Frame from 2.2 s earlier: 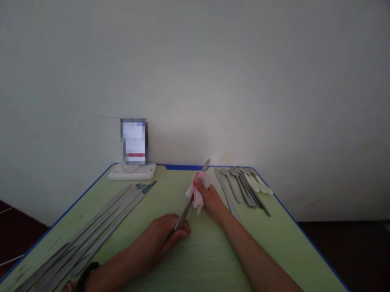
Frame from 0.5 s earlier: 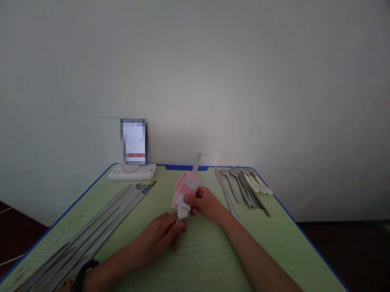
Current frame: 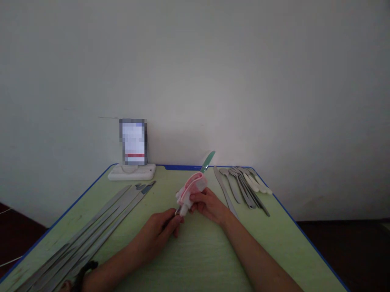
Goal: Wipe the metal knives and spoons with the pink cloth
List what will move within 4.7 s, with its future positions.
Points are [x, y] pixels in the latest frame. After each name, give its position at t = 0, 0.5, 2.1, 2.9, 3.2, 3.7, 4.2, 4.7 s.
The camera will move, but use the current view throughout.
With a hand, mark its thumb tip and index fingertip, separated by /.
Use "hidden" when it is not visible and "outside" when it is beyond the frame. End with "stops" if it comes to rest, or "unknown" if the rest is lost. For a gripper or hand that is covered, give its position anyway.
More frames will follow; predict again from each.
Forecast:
metal table knife: [193, 187] [192, 187] [191, 200] [193, 194] [192, 195] [188, 196] stops
pink and white cloth: [191, 191] [189, 196] [201, 180] [206, 178] [203, 178] [194, 183] [186, 193] [189, 189]
left hand: [181, 215]/[177, 232] [181, 218]/[175, 233] [182, 221]/[178, 233] [179, 216]/[178, 228] [179, 217]/[181, 226] [179, 214]/[181, 223] [182, 216]/[178, 228] [183, 217]/[179, 231]
right hand: [189, 196]/[187, 196] [186, 201]/[185, 200] [197, 179]/[196, 185] [205, 172]/[203, 180] [199, 177]/[198, 184] [200, 175]/[191, 185] [188, 187]/[188, 197] [192, 182]/[191, 192]

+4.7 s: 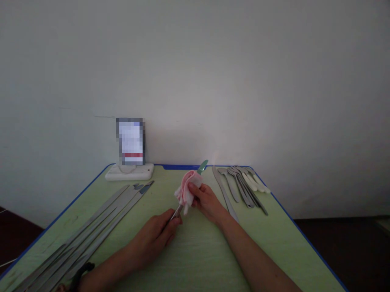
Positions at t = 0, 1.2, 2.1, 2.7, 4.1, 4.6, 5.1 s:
metal table knife: [186, 195] [190, 201] [195, 182] [198, 176] [196, 178] [198, 173] [195, 176]
pink and white cloth: [188, 189] hidden [201, 173] [201, 171] [208, 169] [196, 173] [209, 169]
left hand: [181, 217]/[177, 231] [182, 222]/[183, 232] [183, 187]/[182, 206] [184, 181]/[188, 196] [178, 182]/[181, 184] [187, 183]/[181, 195] [174, 175]/[172, 193]

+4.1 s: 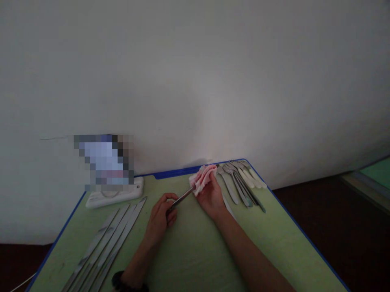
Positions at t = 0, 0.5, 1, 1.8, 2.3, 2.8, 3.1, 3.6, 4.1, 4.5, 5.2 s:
metal table knife: [191, 190] [192, 185] [190, 191] [188, 190] [190, 192] [192, 196] [189, 194] [193, 195] [198, 193] [196, 201] [195, 197]
pink and white cloth: [203, 178] [191, 186] [204, 178] [205, 179] [198, 181] [208, 179] [199, 183] [210, 179] [202, 185] [200, 185] [198, 185]
left hand: [172, 200]/[176, 200] [182, 201]/[178, 214] [166, 197]/[167, 218] [166, 195]/[162, 217] [174, 200]/[169, 219] [174, 200]/[165, 224] [176, 203]/[167, 221] [175, 205]/[165, 223] [190, 208]/[181, 228] [189, 219]/[189, 240] [187, 219]/[189, 232]
right hand: [210, 170]/[203, 172] [195, 178]/[191, 188] [210, 169]/[204, 170] [214, 168]/[208, 169] [208, 170]/[200, 174] [217, 167]/[210, 170] [207, 170]/[199, 174] [218, 167]/[211, 168] [211, 168]/[203, 171] [206, 170]/[200, 176] [204, 171]/[197, 177]

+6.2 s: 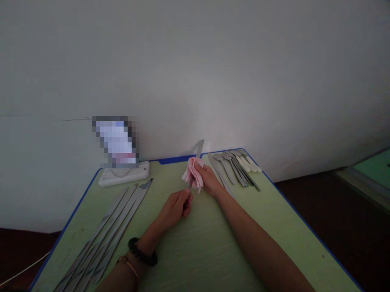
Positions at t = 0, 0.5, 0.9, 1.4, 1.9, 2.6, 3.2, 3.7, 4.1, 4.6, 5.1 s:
metal table knife: [194, 170] [194, 179] [193, 179] [199, 188] [196, 184] [197, 172] [195, 168] [196, 171] [196, 171] [197, 169] [198, 167]
pink and white cloth: [193, 173] [195, 172] [194, 172] [209, 164] [203, 165] [203, 165] [190, 174] stops
left hand: [190, 188]/[190, 204] [192, 204]/[187, 220] [195, 196]/[190, 213] [192, 217]/[181, 224] [196, 199]/[190, 214] [188, 186]/[187, 201] [189, 184]/[187, 196] [191, 187]/[190, 193] [187, 184]/[189, 197] [185, 186]/[184, 197] [185, 187]/[187, 196]
right hand: [194, 162]/[191, 172] [197, 159]/[193, 171] [196, 160]/[192, 170] [215, 152]/[212, 154] [207, 154]/[200, 161] [207, 154]/[201, 159] [189, 167]/[187, 175] [188, 168]/[186, 174] [188, 169]/[186, 176] [188, 180]/[181, 171] [184, 177]/[185, 179]

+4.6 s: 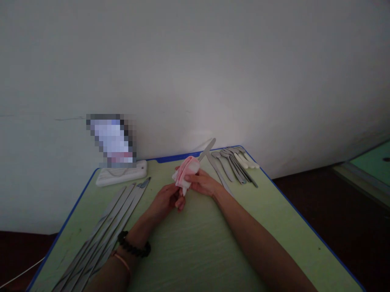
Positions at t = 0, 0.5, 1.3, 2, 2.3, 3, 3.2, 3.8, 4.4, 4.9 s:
left hand: [182, 183]/[181, 195] [182, 185]/[184, 194] [182, 183]/[181, 194] [180, 178]/[182, 191] [184, 182]/[187, 193] [181, 185]/[184, 185] [182, 186]/[185, 187] [184, 185]/[188, 191] [185, 185]/[189, 192] [188, 186]/[191, 194]
right hand: [185, 177]/[178, 169] [182, 174]/[183, 177] [182, 178]/[180, 180] [182, 173]/[181, 176] [183, 169]/[185, 176] [183, 168]/[184, 177] [182, 169]/[184, 178] [182, 172]/[182, 178] [182, 171]/[183, 179] [186, 165]/[186, 175]

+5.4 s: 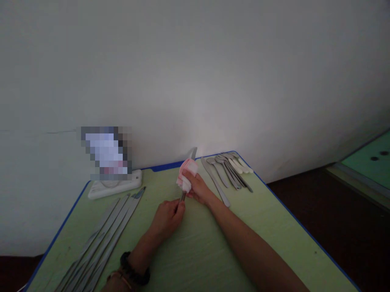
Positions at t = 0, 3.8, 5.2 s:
metal table knife: [188, 178] [181, 201] [181, 192]
pink and white cloth: [186, 174] hidden [183, 185]
left hand: [184, 201]/[180, 216] [179, 223]/[172, 237] [177, 213]/[176, 234]

